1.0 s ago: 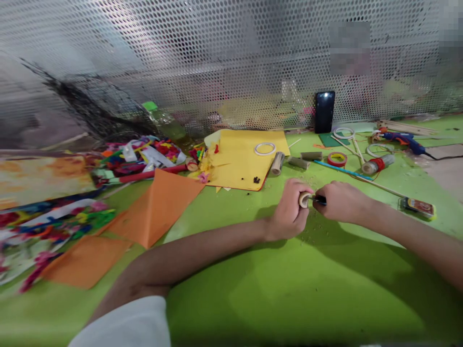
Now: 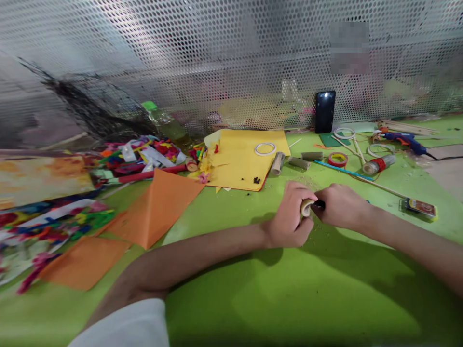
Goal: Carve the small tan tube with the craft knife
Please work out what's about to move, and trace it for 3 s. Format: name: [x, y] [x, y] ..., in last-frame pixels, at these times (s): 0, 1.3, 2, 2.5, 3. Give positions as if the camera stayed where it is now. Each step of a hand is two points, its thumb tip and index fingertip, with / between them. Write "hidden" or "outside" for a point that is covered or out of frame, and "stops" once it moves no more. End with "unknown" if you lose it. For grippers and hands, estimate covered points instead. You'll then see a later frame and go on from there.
small tan tube: [306, 207] [307, 207] [302, 187] [299, 187] hidden
blue craft knife: [321, 205] [320, 205] [347, 216] [343, 218] [342, 210]
left hand: [307, 218]/[317, 203] [306, 217]/[316, 202] [309, 195]/[308, 187] [302, 188]/[305, 184] unknown
right hand: [315, 205]/[316, 209] [317, 206]/[319, 211] [310, 208]/[324, 213] [311, 213]/[319, 217] [306, 194]/[312, 202]

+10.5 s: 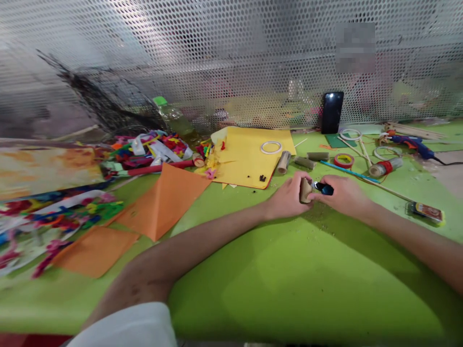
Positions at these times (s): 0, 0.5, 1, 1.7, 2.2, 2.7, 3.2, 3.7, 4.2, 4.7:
left hand: [312, 203]/[309, 180] [313, 205]/[312, 175] [307, 199]/[313, 178] [324, 214]/[319, 207] [325, 210]/[319, 206] [324, 211]/[322, 206] [321, 209]/[315, 201] [321, 207]/[314, 201] [322, 212]/[317, 199] [320, 210]/[314, 195]
right hand: [309, 193]/[323, 193] [309, 193]/[323, 183] [311, 193]/[324, 183] [312, 198]/[326, 188] [312, 197]/[326, 189] [312, 198]/[326, 188] [312, 196]/[325, 190] [311, 195]/[325, 190] [312, 198]/[328, 188] [310, 197]/[324, 190]

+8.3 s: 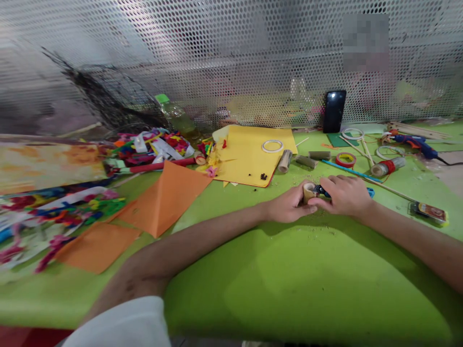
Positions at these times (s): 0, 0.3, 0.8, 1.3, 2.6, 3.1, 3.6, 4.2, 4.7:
small tan tube: [309, 192] [309, 189] [307, 187] [306, 188] [301, 186] [302, 187] [302, 186] [311, 186] [310, 189]
blue craft knife: [328, 193] [327, 193] [327, 191] [327, 192] [357, 185] [358, 185] [358, 185] [331, 190] [331, 188]
left hand: [318, 209]/[313, 198] [318, 206]/[315, 193] [316, 200]/[313, 185] [314, 198]/[311, 184] [300, 193]/[308, 173] [301, 193]/[310, 174] [304, 193]/[311, 175] [322, 203]/[318, 180] [325, 209]/[317, 192]
right hand: [309, 198]/[324, 189] [310, 196]/[324, 190] [310, 190]/[324, 189] [309, 192]/[323, 191] [331, 165]/[340, 170] [333, 163]/[342, 168] [332, 164]/[341, 168] [313, 195]/[326, 186] [314, 194]/[329, 183]

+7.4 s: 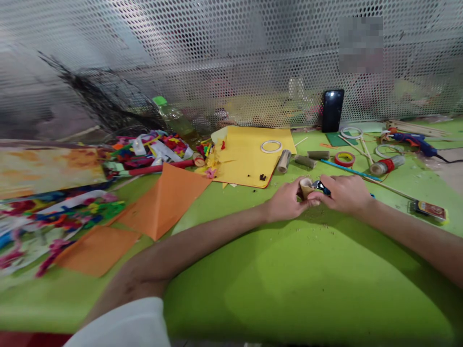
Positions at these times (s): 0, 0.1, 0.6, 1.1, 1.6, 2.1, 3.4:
blue craft knife: [327, 190] [327, 190] [328, 191] [332, 185] [330, 180] [329, 180] [328, 187]
left hand: [322, 205]/[312, 190] [321, 204]/[311, 188] [322, 205]/[313, 189] [318, 199]/[311, 179] [314, 194]/[309, 172] [316, 197]/[312, 175] [317, 192]/[315, 183]
right hand: [310, 191]/[324, 187] [310, 190]/[324, 188] [310, 192]/[325, 189] [313, 191]/[330, 184] [328, 170]/[333, 184] [324, 172]/[334, 185] [309, 203]/[323, 183]

